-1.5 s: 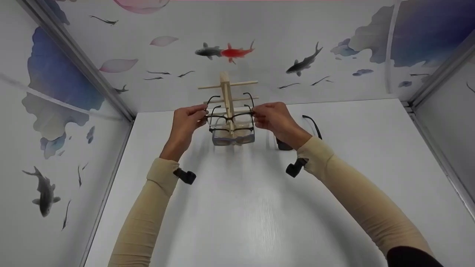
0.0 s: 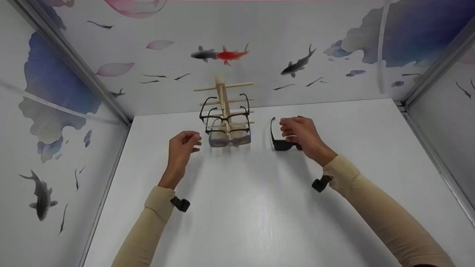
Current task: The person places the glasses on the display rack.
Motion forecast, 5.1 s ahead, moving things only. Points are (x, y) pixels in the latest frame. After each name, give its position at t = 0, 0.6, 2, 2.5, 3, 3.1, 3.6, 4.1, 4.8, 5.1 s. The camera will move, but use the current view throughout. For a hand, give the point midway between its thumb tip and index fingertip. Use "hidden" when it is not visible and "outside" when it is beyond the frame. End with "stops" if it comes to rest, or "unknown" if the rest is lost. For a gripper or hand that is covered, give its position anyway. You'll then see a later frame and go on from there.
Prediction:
left hand: (204, 136) (229, 148) (274, 147) (275, 140) (277, 138) (277, 138) (275, 139) (272, 141) (268, 137) (267, 134)
right hand: (284, 123) (302, 131) (321, 138) (319, 137) (317, 136) (317, 137) (317, 139) (315, 142) (316, 140) (316, 138)

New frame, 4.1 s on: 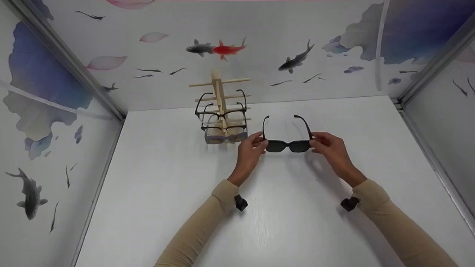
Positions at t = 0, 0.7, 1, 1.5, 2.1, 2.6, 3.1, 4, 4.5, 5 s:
black sunglasses: (287, 145) (286, 143) (286, 141) (287, 135) (287, 123) (283, 114) (271, 104) (242, 96) (229, 97) (222, 97)
left hand: (269, 138) (265, 134) (264, 131) (264, 126) (261, 114) (255, 105) (242, 95) (213, 90) (201, 90) (196, 91)
right hand: (312, 139) (313, 137) (314, 135) (316, 128) (319, 115) (316, 106) (305, 96) (277, 86) (263, 86) (255, 87)

